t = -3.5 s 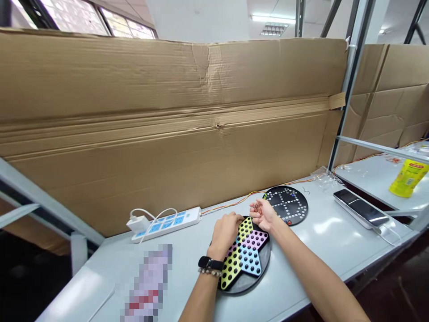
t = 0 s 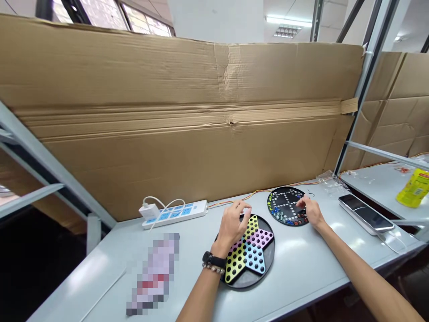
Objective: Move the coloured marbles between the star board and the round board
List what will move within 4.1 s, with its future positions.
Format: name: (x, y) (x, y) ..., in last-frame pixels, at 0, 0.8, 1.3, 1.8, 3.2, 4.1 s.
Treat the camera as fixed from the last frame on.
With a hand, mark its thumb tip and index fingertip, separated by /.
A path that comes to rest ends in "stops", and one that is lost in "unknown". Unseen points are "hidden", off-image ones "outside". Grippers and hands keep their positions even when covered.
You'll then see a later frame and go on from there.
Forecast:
bunch of red marbles: (302, 213) (299, 221) stops
bunch of green marbles: hidden (224, 232) (224, 232) (225, 230) (225, 231) (249, 226)
left hand: (247, 209)/(251, 211) (217, 239)/(220, 238) (221, 234)/(225, 237) (221, 236)/(222, 237) (225, 233)/(224, 237) (237, 217)/(241, 218)
right hand: (303, 192)/(297, 209) (260, 209)/(262, 224) (251, 221)/(259, 232) (249, 223)/(258, 234) (248, 222)/(258, 235) (246, 215)/(244, 220)

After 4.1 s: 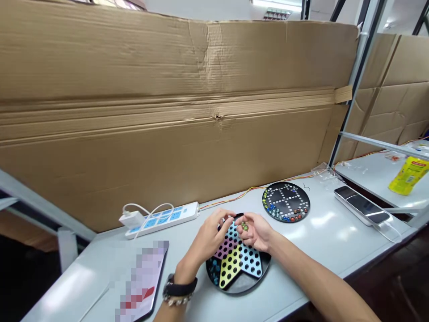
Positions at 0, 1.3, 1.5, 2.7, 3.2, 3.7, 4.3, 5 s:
left hand: (231, 218)/(235, 219) (233, 220)/(236, 217) (229, 217)/(236, 215) (232, 221)/(236, 221) (209, 243)/(212, 243) (208, 246)/(216, 242) (240, 227)/(243, 227) (237, 225)/(240, 225)
right hand: (240, 214)/(238, 220) (241, 211)/(238, 221) (237, 216)/(241, 224) (236, 218)/(244, 225) (238, 214)/(242, 225) (240, 212)/(241, 225) (235, 216)/(238, 227) (292, 206)/(301, 212)

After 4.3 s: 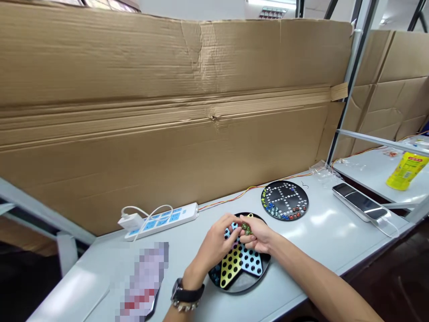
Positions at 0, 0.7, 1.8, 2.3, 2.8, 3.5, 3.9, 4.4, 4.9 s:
bunch of green marbles: (246, 228) hidden hidden (301, 211) (303, 207) stops
left hand: (239, 227)/(242, 227) (235, 225)/(238, 225) (233, 221)/(237, 226) (231, 221)/(236, 226) stops
right hand: (234, 216)/(237, 227) (291, 204)/(300, 210) (290, 212)/(294, 220) (294, 206)/(303, 212) unknown

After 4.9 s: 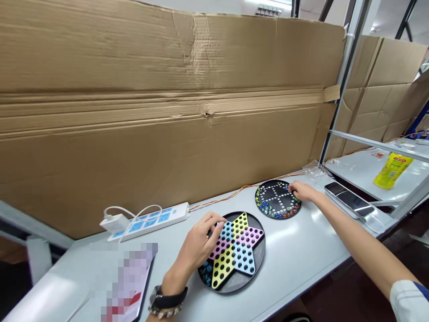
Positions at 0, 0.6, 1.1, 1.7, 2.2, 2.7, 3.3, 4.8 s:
left hand: (223, 221)/(226, 227) (223, 220)/(226, 226) (223, 220)/(226, 227) (223, 220)/(226, 227) (224, 220)/(227, 227) (224, 221)/(226, 228) (223, 221)/(226, 227) (207, 242)/(210, 240)
right hand: (296, 194)/(290, 194) (293, 191)/(290, 193) (275, 213)/(275, 216) (293, 197)/(297, 200) (297, 200)/(293, 203) (302, 204)/(295, 207) (295, 201)/(294, 202) (235, 214)/(236, 212)

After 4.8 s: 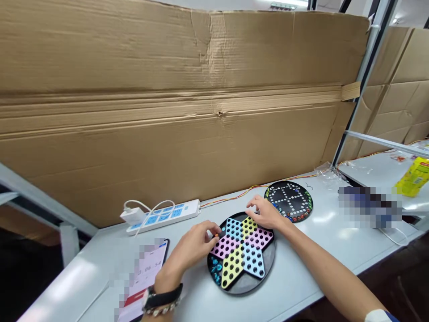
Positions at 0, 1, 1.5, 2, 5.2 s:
star board: (241, 250) (240, 230) stops
bunch of teal marbles: (216, 269) (216, 269) (220, 246) (222, 243) (220, 239)
teal marble: hidden hidden (222, 298) hidden (289, 310)
left hand: (217, 239)/(220, 238) (211, 242)/(215, 240) (214, 243)/(218, 248) (221, 240)/(222, 237) (225, 229)/(223, 230)
right hand: (244, 213)/(245, 211) (239, 254)/(235, 226) (241, 250)/(236, 223) outside (267, 319)/(268, 318)

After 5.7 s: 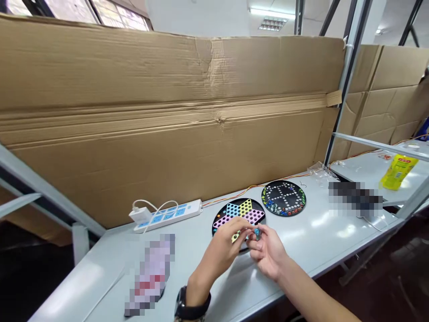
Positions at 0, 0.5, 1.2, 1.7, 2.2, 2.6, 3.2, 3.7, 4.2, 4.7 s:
bunch of teal marbles: (257, 233) hidden hidden (273, 202) (273, 202) (273, 202) (273, 202) (273, 202) (273, 202) hidden
orange marble: (219, 216) (219, 216) (219, 216) (219, 216) (219, 216) (219, 216) (219, 216) (214, 216) (220, 204) hidden
left hand: (250, 227)/(255, 234) (216, 236)/(219, 233) (214, 239)/(218, 238) (228, 210)/(229, 210) (211, 238)/(213, 238) (211, 242)/(212, 242) (244, 222)/(249, 218) (208, 222)/(215, 220) (218, 208)/(221, 210) (277, 204)/(283, 205)
right hand: (253, 224)/(255, 230) (283, 182)/(286, 185) (288, 178)/(285, 188) (254, 189)/(250, 203) unknown

